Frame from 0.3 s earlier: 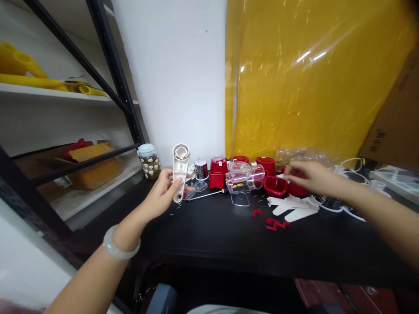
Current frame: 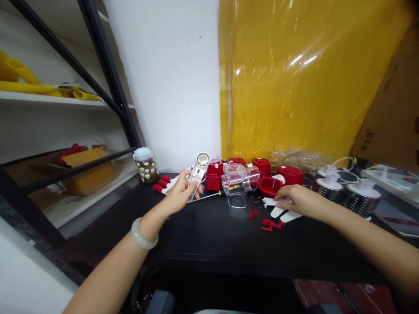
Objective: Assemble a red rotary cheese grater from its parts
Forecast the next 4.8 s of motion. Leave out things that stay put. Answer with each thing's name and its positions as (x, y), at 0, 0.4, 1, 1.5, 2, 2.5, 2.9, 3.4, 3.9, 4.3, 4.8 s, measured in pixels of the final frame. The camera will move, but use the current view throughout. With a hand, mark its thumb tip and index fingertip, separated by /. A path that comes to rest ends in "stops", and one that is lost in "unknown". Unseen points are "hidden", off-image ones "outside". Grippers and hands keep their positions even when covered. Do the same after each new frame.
white crank handle with red grip: (196, 176) (203, 175) (205, 182) (205, 179) (203, 175) (187, 181) (195, 191) (199, 197) (200, 198) (201, 201) (202, 203)
small red latch clip: (253, 214) (253, 214) (253, 214) (251, 214) (217, 194) (208, 186) (209, 189) (208, 194) (205, 192) (207, 194) (208, 196)
left hand: (200, 182)/(195, 178) (207, 179)/(206, 170) (209, 187)/(205, 180) (215, 188)/(205, 180) (210, 184)/(206, 180) (188, 182)/(197, 179) (195, 192)/(205, 192) (200, 196)/(208, 201) (201, 197)/(207, 202) (203, 199)/(209, 208) (205, 202)/(209, 208)
right hand: (277, 204)/(276, 204) (264, 205)/(263, 207) (261, 203)/(260, 207) (254, 213)/(254, 214) (221, 197)/(213, 193) (213, 187)/(211, 187) (211, 193)/(210, 192) (210, 198)/(210, 190) (209, 200)/(204, 200) (209, 197)/(208, 197) (208, 198)/(209, 196)

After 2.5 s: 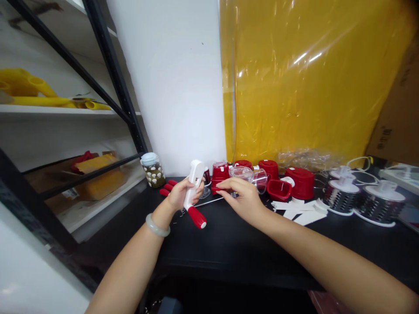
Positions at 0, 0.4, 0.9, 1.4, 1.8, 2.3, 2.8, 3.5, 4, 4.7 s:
white crank handle with red grip: (194, 186) (202, 195) (206, 202) (207, 203) (208, 206) (209, 208) (209, 212) (207, 204) (214, 194) (219, 208)
small red latch clip: (215, 190) (216, 193) (214, 198) (212, 196) (214, 198) (215, 200) (215, 207) (213, 192) (217, 192) (224, 209)
left hand: (194, 186)/(203, 183) (202, 196)/(212, 196) (207, 200)/(215, 205) (208, 201)/(214, 206) (210, 203)/(216, 212) (212, 206)/(216, 212) (216, 216)/(216, 220) (214, 203)/(215, 201) (223, 207)/(215, 198) (222, 218)/(216, 214)
right hand: (220, 191)/(218, 191) (218, 197)/(217, 196) (217, 202)/(217, 194) (216, 205)/(211, 204) (216, 201)/(215, 201) (215, 202)/(216, 200) (213, 210)/(226, 205) (213, 202)/(225, 201) (227, 192)/(228, 191) (224, 211)/(220, 199)

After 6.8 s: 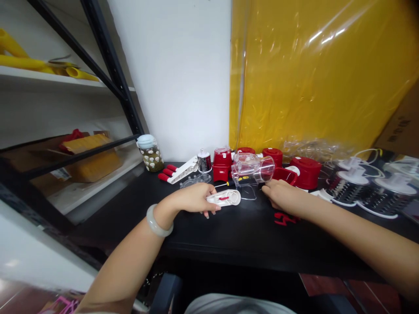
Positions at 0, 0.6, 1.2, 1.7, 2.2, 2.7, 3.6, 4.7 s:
white crank handle with red grip: (221, 199) (221, 199) (216, 199) (220, 203) (218, 199) (215, 193) (216, 181) (221, 191)
small red latch clip: (224, 199) (225, 199) (222, 199) (225, 204) (223, 202) (226, 199) (221, 187) (222, 198)
tiny metal spring: (263, 189) (240, 197) (224, 197) (224, 198) (222, 199) (222, 194) (223, 185) (221, 191)
left hand: (222, 210)/(215, 205) (220, 210)/(216, 203) (224, 213)/(216, 207) (219, 215)/(216, 207) (218, 212)/(216, 206) (204, 229)/(195, 232) (222, 181)/(221, 180) (222, 190)/(225, 187)
right hand: (272, 196)/(268, 198) (247, 203)/(248, 207) (228, 198)/(230, 205) (232, 195)/(224, 201) (223, 203)/(226, 205) (227, 200)/(228, 203) (228, 191)/(222, 193) (224, 190)/(223, 192)

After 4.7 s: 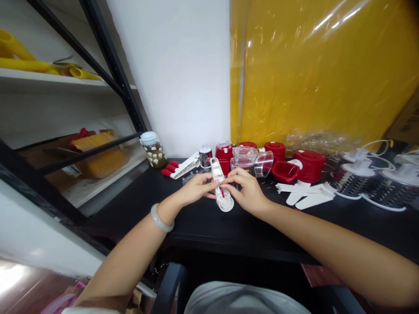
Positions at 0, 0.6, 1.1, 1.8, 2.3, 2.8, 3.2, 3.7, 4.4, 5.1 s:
right hand: (224, 184)/(222, 185) (224, 184)/(222, 186) (223, 185)/(220, 187) (222, 194)/(218, 187) (225, 192)/(220, 188) stops

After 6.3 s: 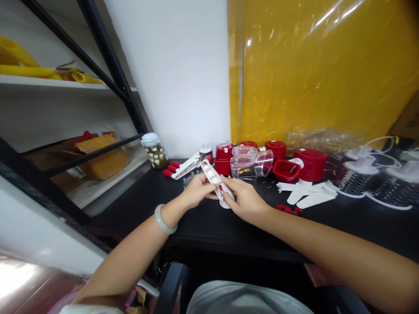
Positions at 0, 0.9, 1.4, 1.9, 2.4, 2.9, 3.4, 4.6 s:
white crank handle with red grip: (216, 183) (220, 184) (224, 187) (225, 186) (228, 187) (224, 189) stops
small red latch clip: (221, 188) (225, 191) (229, 194) (229, 194) (233, 193) (229, 195) stops
left hand: (223, 187)/(221, 181) (226, 187)/(224, 181) (228, 189)/(228, 183) (228, 190)/(228, 184) (230, 188)/(232, 184) (230, 193)/(229, 186) stops

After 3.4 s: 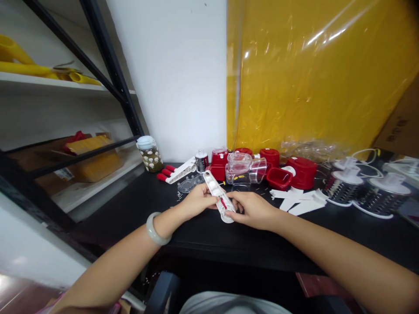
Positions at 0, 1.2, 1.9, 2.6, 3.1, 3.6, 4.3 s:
white crank handle with red grip: (219, 196) (219, 195) (221, 187) (224, 196) (213, 179) (211, 183) (214, 186)
small red latch clip: (223, 203) (224, 203) (227, 190) (228, 196) (215, 178) hidden hidden
flat white cover plate: (287, 194) (287, 194) (287, 194) (287, 194) (287, 194) (284, 199) (299, 195)
left hand: (224, 202)/(223, 194) (225, 199)/(223, 193) (211, 183)/(204, 192) (222, 203)/(220, 192) (219, 188)/(217, 185) (220, 179)/(215, 181) (222, 183)/(215, 184)
right hand: (228, 215)/(223, 201) (228, 214)/(222, 201) (232, 195)/(227, 185) (234, 197)/(229, 189) (281, 159)/(286, 172) (283, 201)/(281, 197) (295, 181)/(294, 181)

